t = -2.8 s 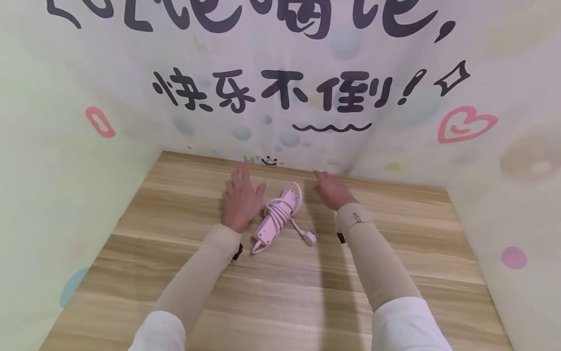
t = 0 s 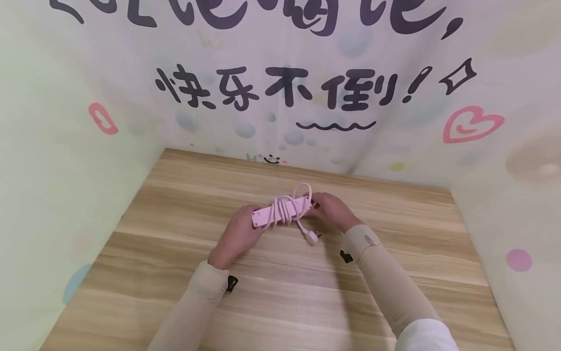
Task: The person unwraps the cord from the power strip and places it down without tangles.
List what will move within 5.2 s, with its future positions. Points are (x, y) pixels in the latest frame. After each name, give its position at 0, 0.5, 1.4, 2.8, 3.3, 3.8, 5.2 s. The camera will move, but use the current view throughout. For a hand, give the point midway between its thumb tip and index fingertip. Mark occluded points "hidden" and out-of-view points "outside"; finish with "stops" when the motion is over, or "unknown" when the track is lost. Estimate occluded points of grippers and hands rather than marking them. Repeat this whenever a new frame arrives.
pink power strip with cord: (281, 211) (293, 202) (300, 193) (296, 190) (295, 189) stops
left hand: (265, 216) (271, 204) (275, 191) (270, 190) (269, 189) stops
right hand: (302, 207) (315, 202) (325, 197) (351, 205) (349, 190) (347, 204) (353, 203)

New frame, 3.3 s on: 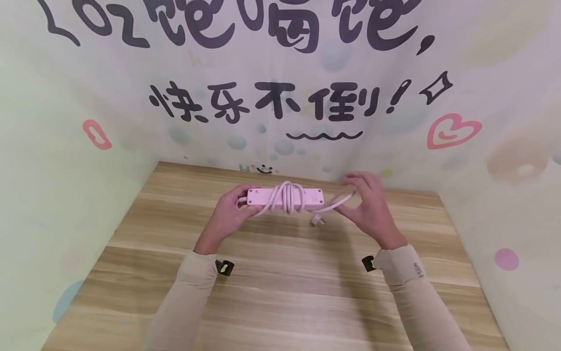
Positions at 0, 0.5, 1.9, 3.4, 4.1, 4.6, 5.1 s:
right hand: (337, 197) (336, 210) (343, 208) (346, 197) (348, 190) (351, 186) (354, 181)

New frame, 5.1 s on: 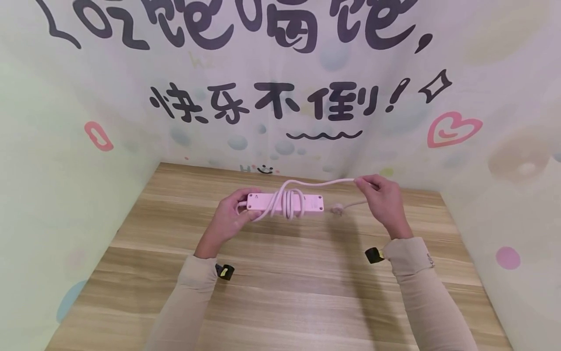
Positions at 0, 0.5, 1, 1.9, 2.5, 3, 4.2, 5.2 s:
pink power strip with cord: (285, 202) (284, 202) (284, 202) (281, 200) (280, 200) (281, 200) (277, 196) (275, 194)
right hand: (354, 180) (358, 177) (363, 175) (368, 179) (371, 183) (371, 186) (363, 197) (356, 207)

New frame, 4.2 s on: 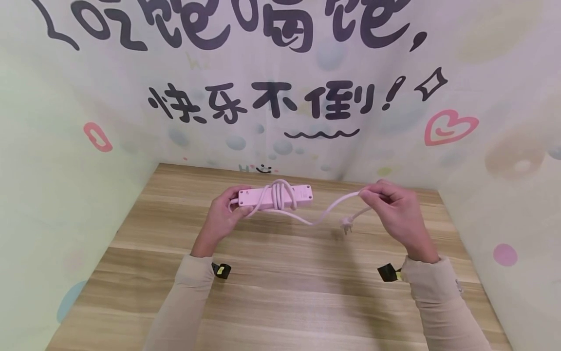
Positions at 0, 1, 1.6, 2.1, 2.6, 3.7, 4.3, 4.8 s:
right hand: (360, 195) (354, 205) (359, 201) (360, 196) (370, 194) (388, 202) (383, 205) (385, 206)

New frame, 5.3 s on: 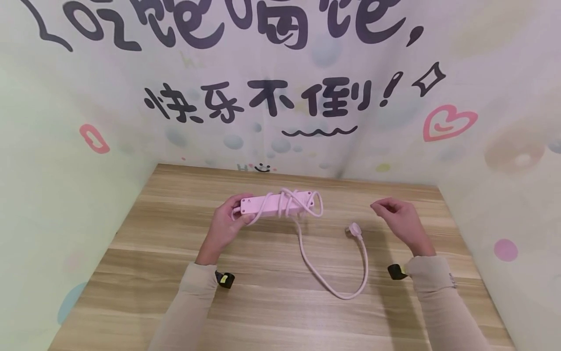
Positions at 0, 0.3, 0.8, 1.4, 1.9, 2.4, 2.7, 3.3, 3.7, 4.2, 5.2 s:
pink power strip with cord: (277, 203) (277, 202) (277, 200) (277, 200) (275, 200) (273, 201) (272, 203) (275, 208) (275, 207) (273, 204) (266, 197)
left hand: (253, 206) (253, 205) (253, 203) (253, 203) (250, 203) (248, 205) (246, 207) (251, 210) (251, 210) (249, 207) (242, 202)
right hand: (370, 207) (342, 219) (310, 247) (301, 258) (306, 250) (311, 236) (316, 228) (329, 211) (331, 204) (336, 206) (339, 228)

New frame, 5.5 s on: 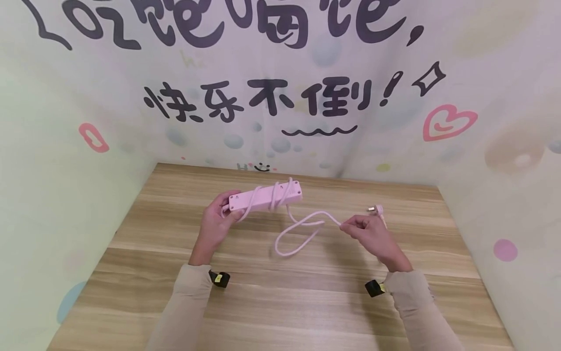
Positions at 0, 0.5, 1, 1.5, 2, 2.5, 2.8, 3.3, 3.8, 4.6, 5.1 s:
pink power strip with cord: (266, 196) (269, 201) (271, 203) (271, 203) (270, 203) (269, 203) (269, 202) (269, 203) (273, 207) (268, 203) (265, 200)
right hand: (341, 228) (340, 226) (336, 223) (334, 222) (321, 221) (313, 229) (315, 228) (318, 219) (325, 210) (337, 203) (336, 215)

